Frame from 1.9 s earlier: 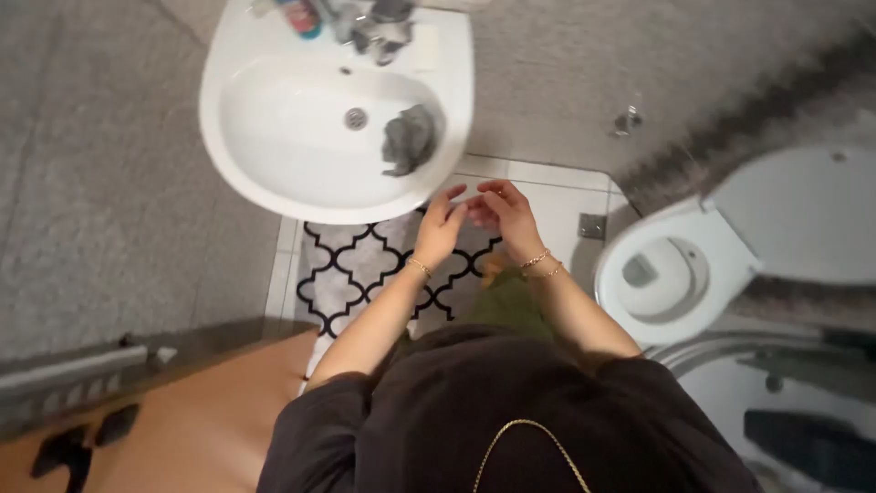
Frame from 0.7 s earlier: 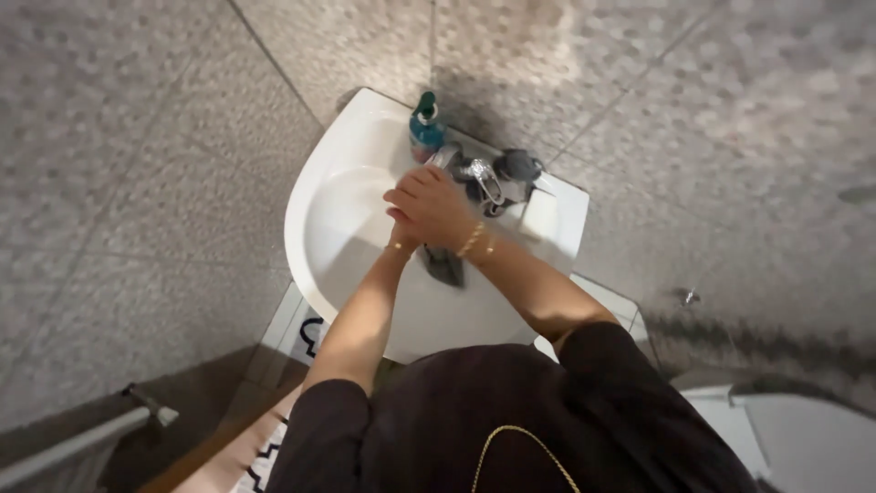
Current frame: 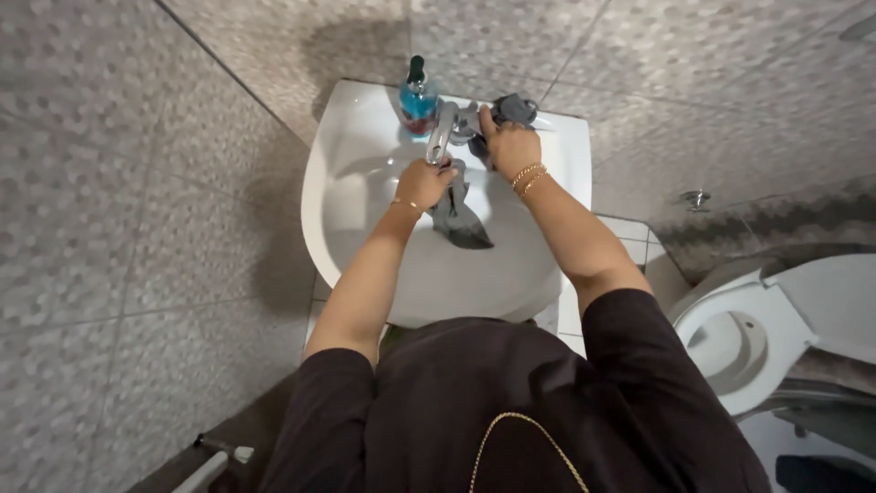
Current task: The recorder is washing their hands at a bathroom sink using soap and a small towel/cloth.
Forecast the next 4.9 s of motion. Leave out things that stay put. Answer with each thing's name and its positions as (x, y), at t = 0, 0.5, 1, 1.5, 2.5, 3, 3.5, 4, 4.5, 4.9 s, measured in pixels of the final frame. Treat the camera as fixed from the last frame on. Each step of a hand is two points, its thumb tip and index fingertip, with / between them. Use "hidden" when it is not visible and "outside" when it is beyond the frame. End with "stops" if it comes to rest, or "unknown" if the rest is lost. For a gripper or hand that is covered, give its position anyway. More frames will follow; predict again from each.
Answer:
gray cloth: (460, 219) (466, 225) (476, 209) (466, 211) (496, 201) (496, 205) (469, 217) (465, 239) (474, 228) (487, 219)
white soap bar: (550, 147) (550, 147) (550, 147) (536, 114) hidden hidden hidden (468, 227) hidden hidden
chrome faucet lever: (479, 125) (499, 113) stops
left hand: (456, 171)/(448, 166) (443, 162)/(443, 159) (464, 194)/(444, 144) (464, 167)/(457, 174) (443, 196)/(461, 195) (436, 198)/(456, 192) (446, 202)/(456, 196) (456, 191)/(460, 194) (448, 188)/(462, 186) (467, 183)/(482, 180)
right hand: (496, 139)/(485, 104) (449, 196)/(452, 175) (461, 181)/(457, 172) (530, 142)/(522, 104) (456, 194)/(456, 190) (455, 202)/(453, 202) (454, 191)/(453, 190) (458, 196)/(450, 202) (468, 186)/(454, 190) (474, 169)/(460, 184)

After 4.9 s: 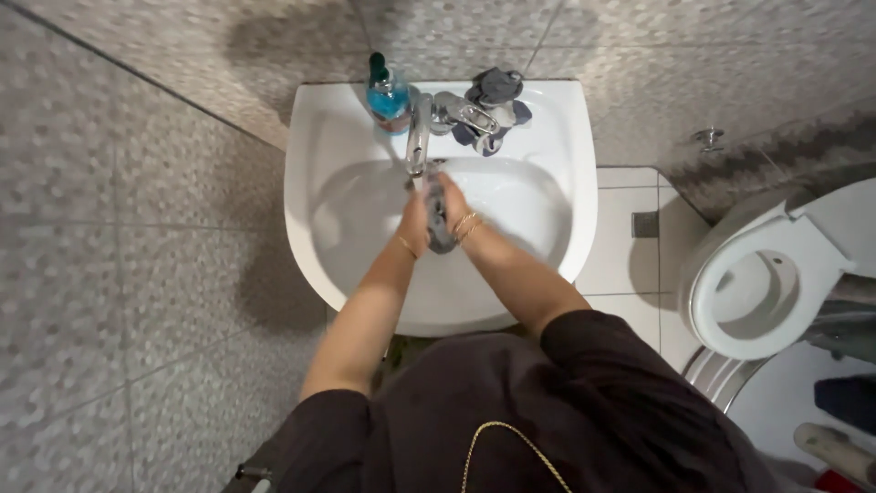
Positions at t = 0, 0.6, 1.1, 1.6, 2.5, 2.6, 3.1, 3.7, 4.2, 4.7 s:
gray cloth: (438, 223) (434, 185) (452, 208) (416, 248) (480, 232) (491, 219) (529, 159) (643, 144) stops
white soap bar: hidden hidden hidden hidden hidden hidden (532, 249) (493, 220) (464, 199) hidden
left hand: (424, 184)/(440, 185) (422, 187)/(441, 187) (436, 187)/(442, 195) (407, 193)/(429, 194) (473, 197)/(469, 180) (480, 196)/(458, 177) (525, 164)/(510, 165) (543, 137)/(541, 131) (559, 165)/(562, 155) (514, 188)/(512, 168)
right hand: (434, 172)/(418, 184) (430, 184)/(432, 173) (455, 165)/(443, 176) (411, 203)/(419, 192) (490, 191)/(458, 193) (499, 185)/(477, 188) (568, 203)/(537, 202) (491, 253)/(478, 239) (471, 260)/(460, 243) (473, 215)/(460, 202)

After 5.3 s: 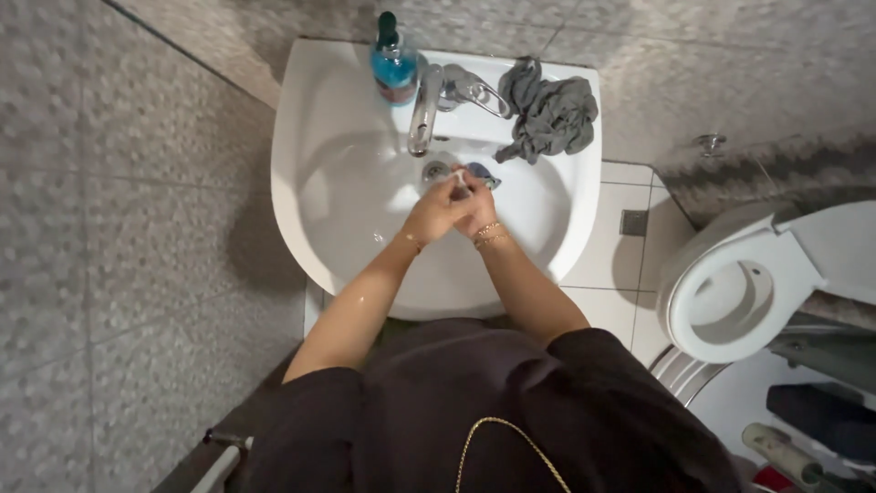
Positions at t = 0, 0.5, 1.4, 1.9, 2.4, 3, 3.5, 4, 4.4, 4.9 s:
white soap bar: hidden (448, 213) hidden hidden hidden (437, 195) (471, 177) (508, 143) (542, 112) (542, 112)
small white sock with green stripe: (461, 185) (447, 205) (434, 192) (453, 220) (452, 207) (434, 198) (474, 209) (477, 178) (457, 196) (448, 199)
left hand: (463, 200)/(451, 171) (428, 175)/(456, 172) (392, 185)/(439, 176) (418, 180)/(450, 175) (430, 178)/(452, 172) (416, 172)/(433, 170) (457, 173)/(475, 176) (466, 165)/(468, 150) (447, 164)/(454, 167) (449, 166)/(462, 171)
right hand: (464, 173)/(453, 167) (447, 179)/(441, 161) (423, 208)/(419, 191) (453, 175)/(459, 162) (442, 164)/(454, 149) (443, 183)/(442, 177) (475, 159)/(457, 154) (505, 115)/(502, 80) (461, 176)/(474, 175) (443, 169)/(450, 179)

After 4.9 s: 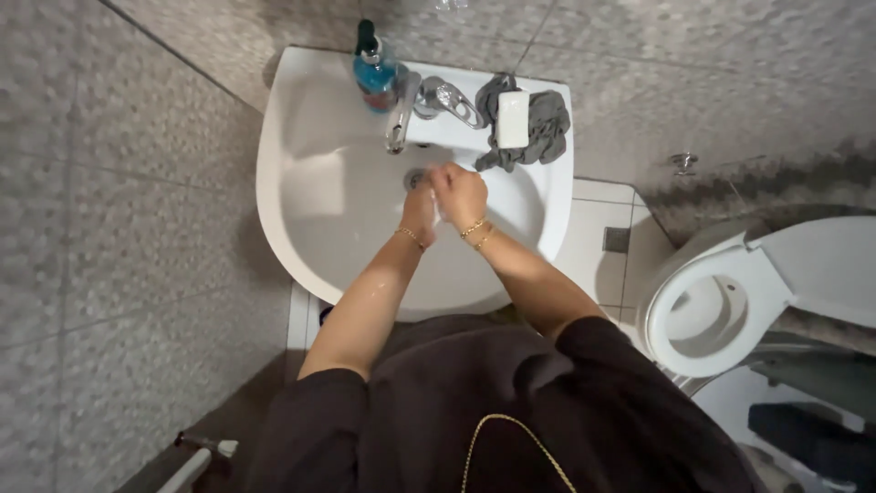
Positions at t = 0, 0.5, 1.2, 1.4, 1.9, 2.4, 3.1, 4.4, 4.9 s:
small white sock with green stripe: (435, 205) (431, 222) (441, 210) (434, 208) hidden hidden hidden (454, 199) (462, 194)
left hand: (436, 173)/(449, 177) (426, 189)/(437, 190) (438, 182)/(451, 194) (434, 189)/(438, 202) (434, 186)/(444, 202) (438, 190)/(445, 201) (436, 192)/(450, 189) (428, 185)/(443, 181) (441, 196)/(450, 198)
right hand: (430, 175)/(437, 185) (423, 192)/(426, 186) (439, 189)/(444, 194) (430, 190)/(435, 197) (438, 198)/(437, 195) (433, 208)/(438, 204) (437, 196)/(444, 207) (469, 186)/(459, 192) (475, 173)/(465, 172)

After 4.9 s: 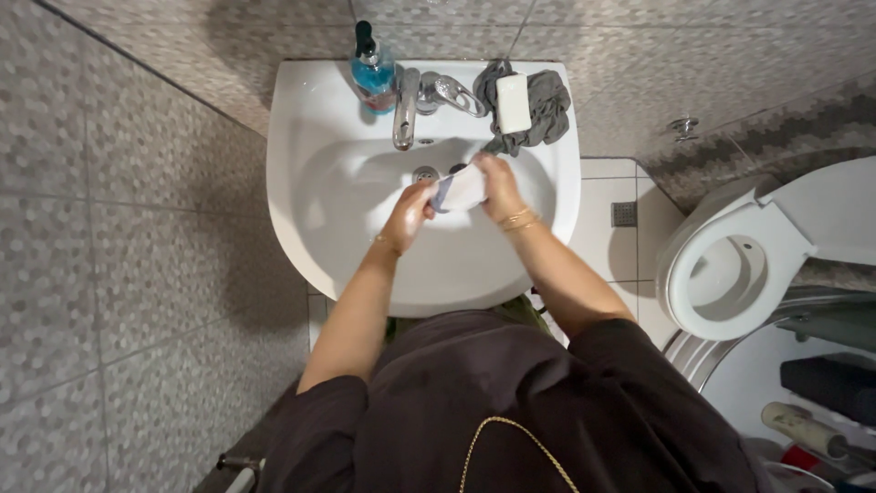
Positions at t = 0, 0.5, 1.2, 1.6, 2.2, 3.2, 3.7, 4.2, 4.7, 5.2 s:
small white sock with green stripe: (460, 189) (444, 200) (432, 208) (435, 196) (450, 193) (436, 202) (434, 200) (454, 193) (429, 198) (456, 188)
left hand: (439, 194)/(449, 195) (441, 187)/(452, 189) (435, 188)/(445, 186) (435, 189)/(441, 181) (421, 177)/(437, 183) (424, 183)/(441, 173) (431, 182)/(442, 181) (433, 173)/(446, 181) (430, 171)/(446, 166) (438, 176)/(445, 175)
right hand: (471, 167)/(461, 167) (428, 179)/(440, 178) (429, 185)/(441, 184) (439, 164)/(451, 168) (452, 159)/(451, 165) (437, 194)/(434, 184) (437, 187)/(441, 177) (457, 153)/(455, 165) (446, 157)/(456, 165) (453, 150)/(459, 160)

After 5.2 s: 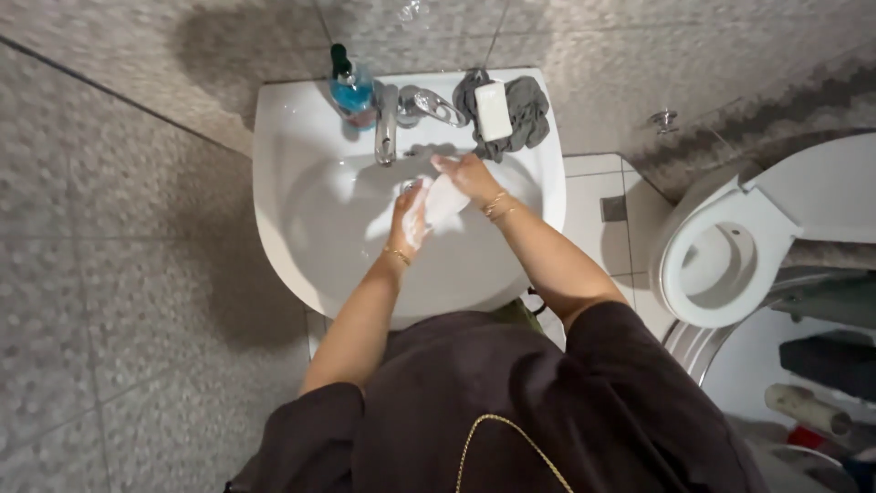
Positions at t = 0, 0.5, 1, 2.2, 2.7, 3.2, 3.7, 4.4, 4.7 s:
white soap bar: (493, 111) (493, 111) (493, 111) (493, 111) (493, 111) (493, 111) (493, 111) (493, 111) (469, 94)
small white sock with green stripe: (442, 199) (415, 194) (413, 210) (423, 186) (383, 183) (417, 182) (367, 188) (393, 180) (371, 154)
left hand: (424, 188)/(431, 187) (424, 181)/(434, 184) (427, 190)/(434, 192) (423, 161)/(420, 153) (355, 160)/(370, 162) (395, 142)/(398, 128) (340, 185)/(347, 184) (363, 170)/(367, 167) (386, 153)/(372, 144)
right hand: (437, 162)/(443, 170) (410, 205)/(417, 200) (404, 211)/(404, 207) (424, 156)/(412, 156) (368, 155)/(370, 156) (437, 202)/(433, 197) (370, 172)/(360, 161) (432, 135)/(436, 135) (449, 125)/(458, 73)

